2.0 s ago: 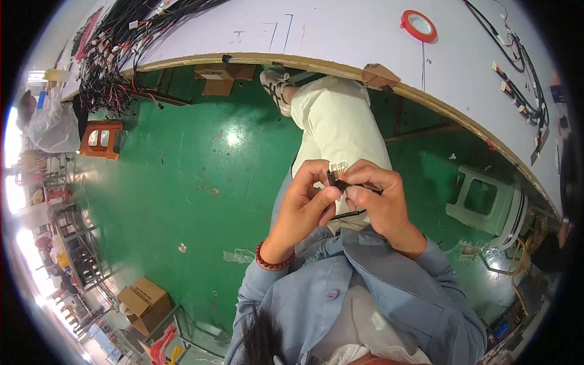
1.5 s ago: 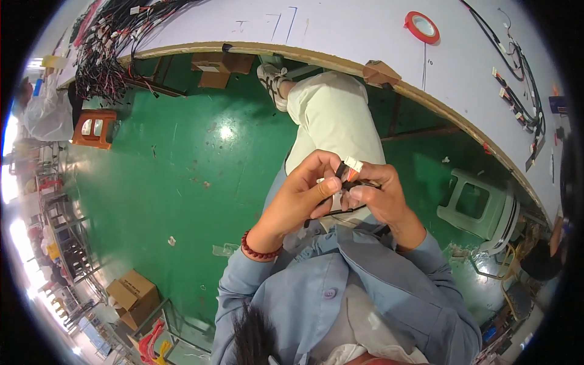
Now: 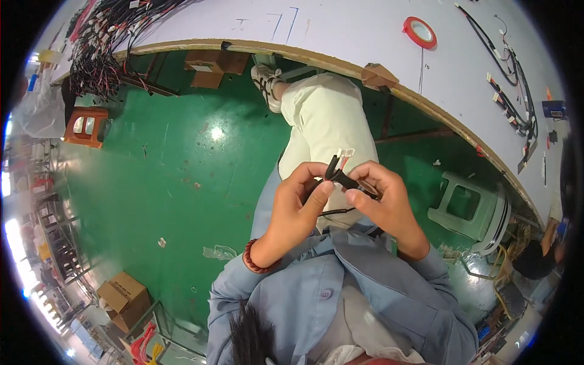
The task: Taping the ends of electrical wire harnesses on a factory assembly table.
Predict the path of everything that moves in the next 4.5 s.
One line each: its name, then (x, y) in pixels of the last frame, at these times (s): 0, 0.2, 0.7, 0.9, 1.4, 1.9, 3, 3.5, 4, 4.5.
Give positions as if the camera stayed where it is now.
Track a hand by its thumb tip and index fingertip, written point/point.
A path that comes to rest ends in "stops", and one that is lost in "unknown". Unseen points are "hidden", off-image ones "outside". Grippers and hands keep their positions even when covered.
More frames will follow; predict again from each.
black wire harness with white connectors: (338, 211) (339, 210) (340, 209) (341, 211) (353, 209) (348, 206) (364, 200) (359, 199) (295, 228) (347, 207)
black tape roll: (367, 193) (364, 188) (363, 184) (361, 181) (476, 91) stops
left hand: (331, 185)/(331, 174) (338, 192)/(331, 176) (332, 184)/(318, 178) (326, 187)/(312, 184) (351, 164)/(347, 154) (368, 182)/(363, 163) (360, 198)/(360, 190) (358, 203)/(361, 195) (357, 201)/(365, 192) (347, 186)/(349, 180)
right hand: (350, 196)/(352, 184) (348, 196)/(351, 182) (349, 185)/(352, 176) (359, 171)/(363, 167) (477, 86)/(481, 80) (435, 145)/(431, 123) (371, 205)/(378, 186) (371, 204)/(386, 155) (374, 193)/(388, 172) (404, 198)/(392, 161)

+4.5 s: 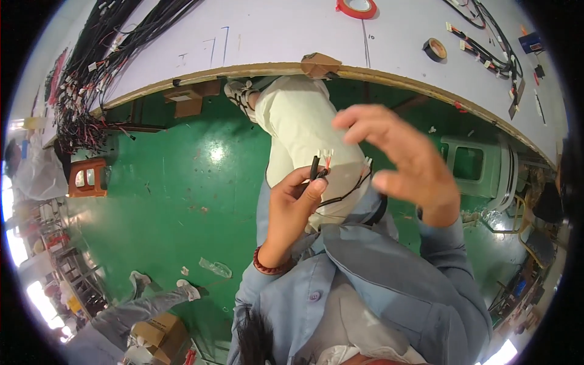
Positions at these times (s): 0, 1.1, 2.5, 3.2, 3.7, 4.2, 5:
black wire harness with white connectors: (330, 202) (334, 202) (318, 215) (261, 209) (248, 170) (329, 166) (329, 153)
left hand: (324, 181)/(327, 175) (312, 178)/(316, 156) (303, 167)/(300, 131) (201, 105)/(218, 82) (115, 184)/(114, 174) (211, 186)/(195, 180) (327, 156)/(338, 157)
right hand: (374, 181)/(350, 147) (345, 162)/(335, 170) (311, 152)/(322, 160) (264, 180)/(249, 152) (364, 156)/(356, 143) (386, 139)/(380, 133) (401, 123)/(378, 112)

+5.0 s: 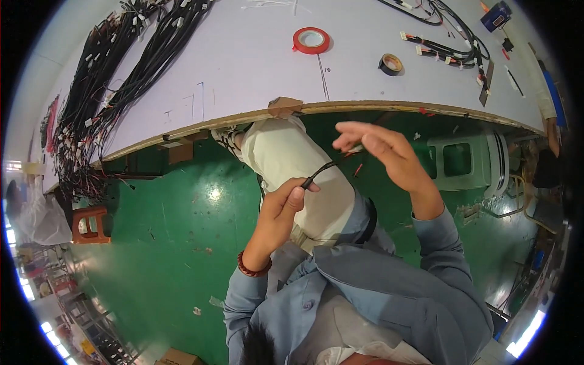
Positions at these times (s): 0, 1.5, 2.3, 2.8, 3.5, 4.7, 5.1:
black wire harness with white connectors: (306, 184) (315, 224) (303, 219) (312, 206) (297, 233) (290, 223) (284, 226)
left hand: (303, 188)/(315, 187) (278, 259)/(273, 259) (243, 254)/(240, 243) (305, 224)/(304, 223) (279, 252)/(286, 261) (233, 289)/(239, 295) (229, 265)/(231, 263)
right hand: (363, 146)/(341, 139) (373, 141)/(375, 158) (371, 134)/(374, 160) (314, 211)/(296, 201) (336, 172)/(326, 188) (349, 138)/(340, 152) (320, 188)/(304, 201)

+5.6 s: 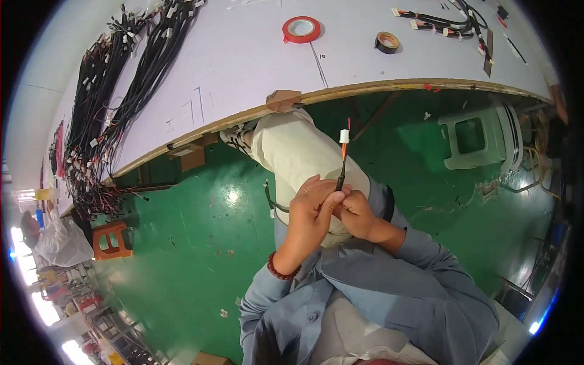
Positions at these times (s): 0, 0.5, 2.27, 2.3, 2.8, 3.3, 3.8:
black wire harness with white connectors: (336, 192) (300, 193) (296, 203) (296, 203) (293, 202) (294, 201) (287, 205)
black tape roll: (387, 43) (387, 43) (366, 178) (366, 178) (358, 184) (346, 167) (341, 177)
left hand: (340, 195)/(343, 193) (328, 178)/(335, 185) (350, 194)/(357, 207) (349, 194)/(356, 206) (336, 185)/(339, 182) (338, 190)/(341, 181) (339, 193)/(345, 200)
right hand: (327, 206)/(319, 202) (387, 154)/(386, 147) (371, 196)/(351, 182) (371, 197)/(352, 183) (362, 197)/(358, 169) (404, 152)/(374, 146) (353, 199)/(347, 185)

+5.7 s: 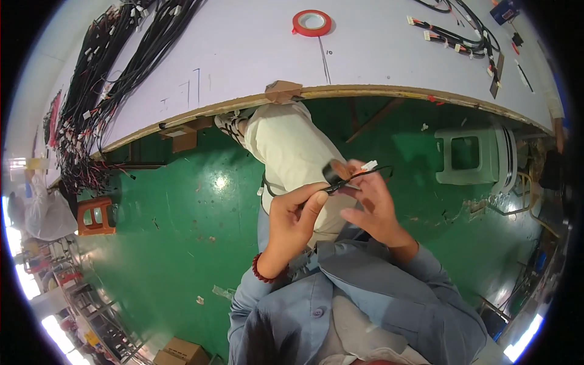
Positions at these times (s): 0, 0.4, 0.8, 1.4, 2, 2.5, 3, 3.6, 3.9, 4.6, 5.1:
black wire harness with white connectors: (276, 196) (295, 202) (275, 195) (292, 197) (256, 159) hidden (74, 91) hidden hidden hidden hidden
black tape roll: (336, 172) (335, 188) (337, 169) (339, 178) (359, 103) (371, 45) (375, 57) (381, 44) stops
black wire harness with white connectors: (480, 29) (480, 29) (480, 29) (480, 29) (480, 29) (480, 29) (480, 29) (480, 29) (480, 23) (449, 31) (270, 233)
left hand: (323, 194)/(327, 189) (320, 193)/(321, 186) (330, 193)/(329, 184) (316, 190)/(316, 187) (237, 172)/(243, 174) unknown
right hand: (349, 210)/(353, 180) (335, 204)/(339, 190) (384, 145)/(363, 163) (332, 196)/(318, 173) (396, 162)/(389, 168) (367, 44)/(369, 41) (370, 53)/(368, 43) (420, 33)/(411, 5) (449, 22)/(447, 13) (466, 28)/(461, 14) (408, 219)/(401, 203)

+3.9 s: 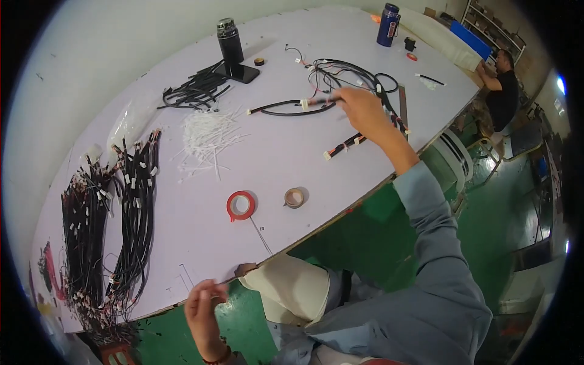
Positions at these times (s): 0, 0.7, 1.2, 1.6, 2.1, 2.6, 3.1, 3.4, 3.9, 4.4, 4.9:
black tape roll: (294, 197) (294, 197) (294, 197) (294, 197) (294, 197) (294, 197) (294, 197) (296, 192) (295, 306) (304, 318) (305, 314)
black wire harness with white connectors: (372, 80) (342, 156) (282, 348) (305, 344) (307, 342) (310, 338) (307, 340) (313, 338) (310, 334) stops
left hand: (205, 291)/(210, 280) (151, 322)/(150, 302) (182, 324)/(181, 313) (256, 314)/(255, 304) (286, 317)/(278, 310) (303, 311)/(292, 308) (273, 312)/(268, 311) (273, 313)/(268, 308) (297, 313)/(268, 311) (282, 313)/(269, 314) (274, 314)/(264, 313)
right hand: (343, 117)/(339, 109) (358, 119)/(348, 112) (378, 291)/(367, 284) (270, 303)/(266, 300) (288, 310)/(285, 305) (298, 302)/(295, 300) (303, 223)/(293, 207) (304, 201)/(291, 181) (304, 315)/(287, 301) (314, 325)/(315, 317) (309, 318)/(308, 309)

